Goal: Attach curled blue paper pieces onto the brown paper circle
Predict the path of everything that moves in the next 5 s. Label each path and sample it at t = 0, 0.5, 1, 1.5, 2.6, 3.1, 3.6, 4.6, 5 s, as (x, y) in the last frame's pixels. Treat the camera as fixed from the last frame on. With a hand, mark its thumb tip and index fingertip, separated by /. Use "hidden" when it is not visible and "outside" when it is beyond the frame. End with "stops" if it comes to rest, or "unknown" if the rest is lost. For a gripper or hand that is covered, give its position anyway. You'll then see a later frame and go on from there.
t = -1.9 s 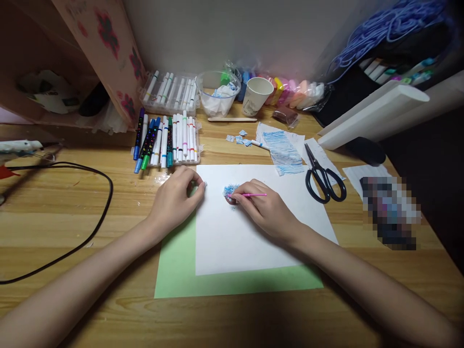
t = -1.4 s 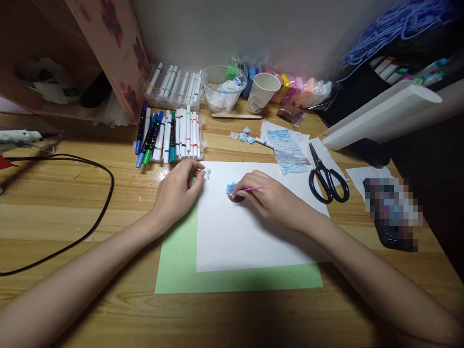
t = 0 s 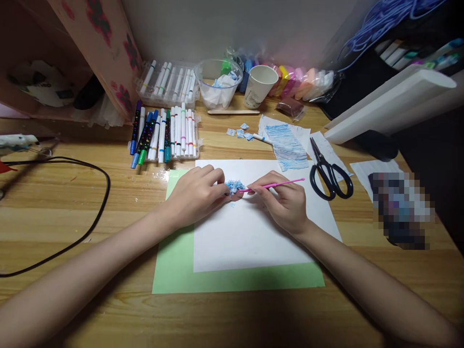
pink stick tool: (271, 186) (271, 186) (265, 194) (259, 196) (263, 188) (241, 184) stops
left hand: (234, 197)/(225, 194) (238, 195)/(226, 194) (228, 185)/(226, 186) (226, 191)/(222, 192) (232, 191)/(222, 191) (219, 194)/(213, 196) stops
right hand: (253, 187)/(248, 192) (255, 188)/(249, 195) (247, 195)/(239, 198) (243, 196)/(237, 198) (245, 190)/(240, 196) (228, 191)/(232, 197) (229, 192)/(232, 199) (229, 189)/(232, 197) (228, 189)/(235, 195)

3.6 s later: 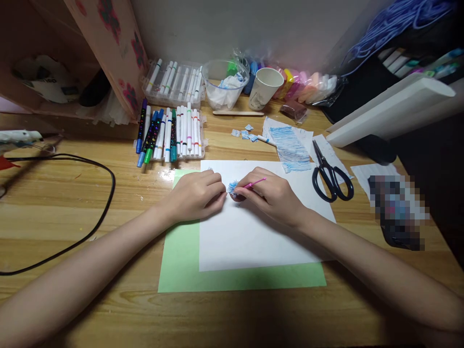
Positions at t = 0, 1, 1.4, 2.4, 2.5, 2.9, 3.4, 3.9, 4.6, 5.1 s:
pink stick tool: (252, 184) (251, 182) (249, 182) (245, 181) (247, 181) (284, 177) (261, 152) (269, 161) (279, 193) (275, 191)
left hand: (225, 194)/(220, 196) (225, 194)/(221, 196) (224, 195)/(221, 196) (225, 194)/(221, 195) (224, 194)/(221, 195) (238, 201)/(231, 190) (228, 186)/(229, 183) (230, 192)/(231, 187) (232, 194)/(231, 189) (199, 170)/(200, 169)
right hand: (237, 192)/(239, 199) (237, 189)/(239, 197) (235, 189)/(241, 195) (239, 188)/(237, 194) (240, 188)/(238, 194) (279, 176)/(276, 193) (261, 153)/(254, 157) (272, 165)/(260, 162) (277, 183)/(260, 193) (276, 181)/(262, 194)

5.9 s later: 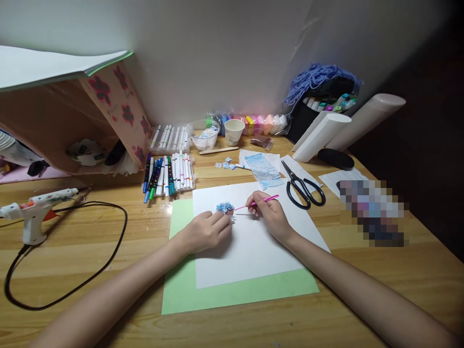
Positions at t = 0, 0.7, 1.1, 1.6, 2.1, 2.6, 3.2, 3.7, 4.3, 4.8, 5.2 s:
pink stick tool: (256, 203) (253, 208) (251, 211) (251, 212) (246, 202) (239, 199) (239, 200) (250, 190) (268, 194) (271, 194) (273, 190)
left hand: (228, 225)/(227, 227) (227, 217)/(228, 217) (230, 218)/(224, 221) (220, 212)/(212, 222) (220, 213)/(214, 222) (220, 214)/(214, 222) (220, 214)/(214, 223) (218, 214)/(214, 222) (216, 201)/(210, 213) (233, 167)/(231, 165) (236, 158)/(232, 160)
right hand: (254, 194)/(248, 207) (245, 205)/(241, 214) (243, 207)/(239, 215) (242, 209)/(236, 215) (235, 204)/(234, 208) (230, 203)/(238, 209) (229, 205)/(238, 209) (237, 194)/(245, 202) (264, 187)/(265, 199) (263, 189)/(264, 201) (269, 184)/(266, 196)

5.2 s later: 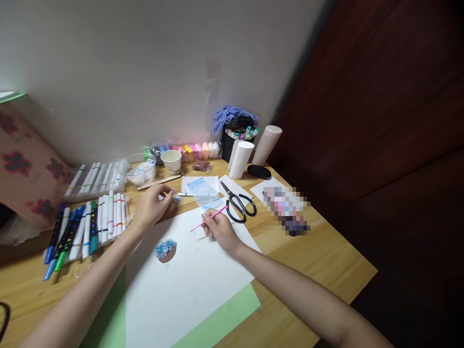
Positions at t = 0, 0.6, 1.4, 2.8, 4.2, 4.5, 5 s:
pink stick tool: (209, 218) (209, 219) (204, 230) (198, 239) (203, 235) stops
small blue paper piece: (176, 198) (179, 214) (170, 249) (179, 248) stops
left hand: (173, 192)/(172, 194) (178, 213)/(177, 212) (167, 252)/(171, 252) (175, 245)/(177, 245) (181, 256)/(185, 249) (179, 254)/(184, 253) (175, 249)/(178, 251)
right hand: (203, 214)/(205, 226) (204, 215)/(205, 227) (196, 229)/(194, 235) (183, 251)/(188, 244) (186, 250)/(200, 241) (184, 252)/(199, 242) (185, 254)/(198, 244)

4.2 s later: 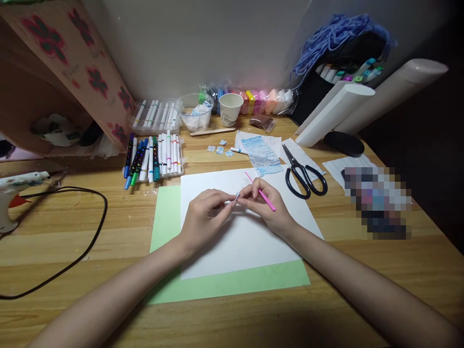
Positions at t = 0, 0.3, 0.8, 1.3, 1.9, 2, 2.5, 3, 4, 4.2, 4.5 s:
pink stick tool: (262, 192) (261, 193) (261, 195) (262, 195) (257, 196) (258, 196) (250, 202) (263, 197) stops
small blue paper piece: (237, 198) (237, 199) (234, 198) (235, 199) (236, 205) (236, 206) (232, 201) (238, 208) stops
left hand: (233, 205)/(238, 201) (232, 203)/(238, 204) (228, 197)/(230, 200) (230, 199)/(230, 202) (233, 206)/(237, 205) (232, 204)/(236, 203) (224, 202)/(224, 205) (231, 209)/(233, 210) stops
right hand: (240, 201)/(256, 198) (238, 203)/(255, 199) (239, 205)/(254, 201) (239, 206)/(254, 200) (237, 206)/(240, 202) (238, 202)/(241, 200) (244, 211)/(244, 218) (243, 203)/(255, 205) (249, 203)/(261, 205) stops

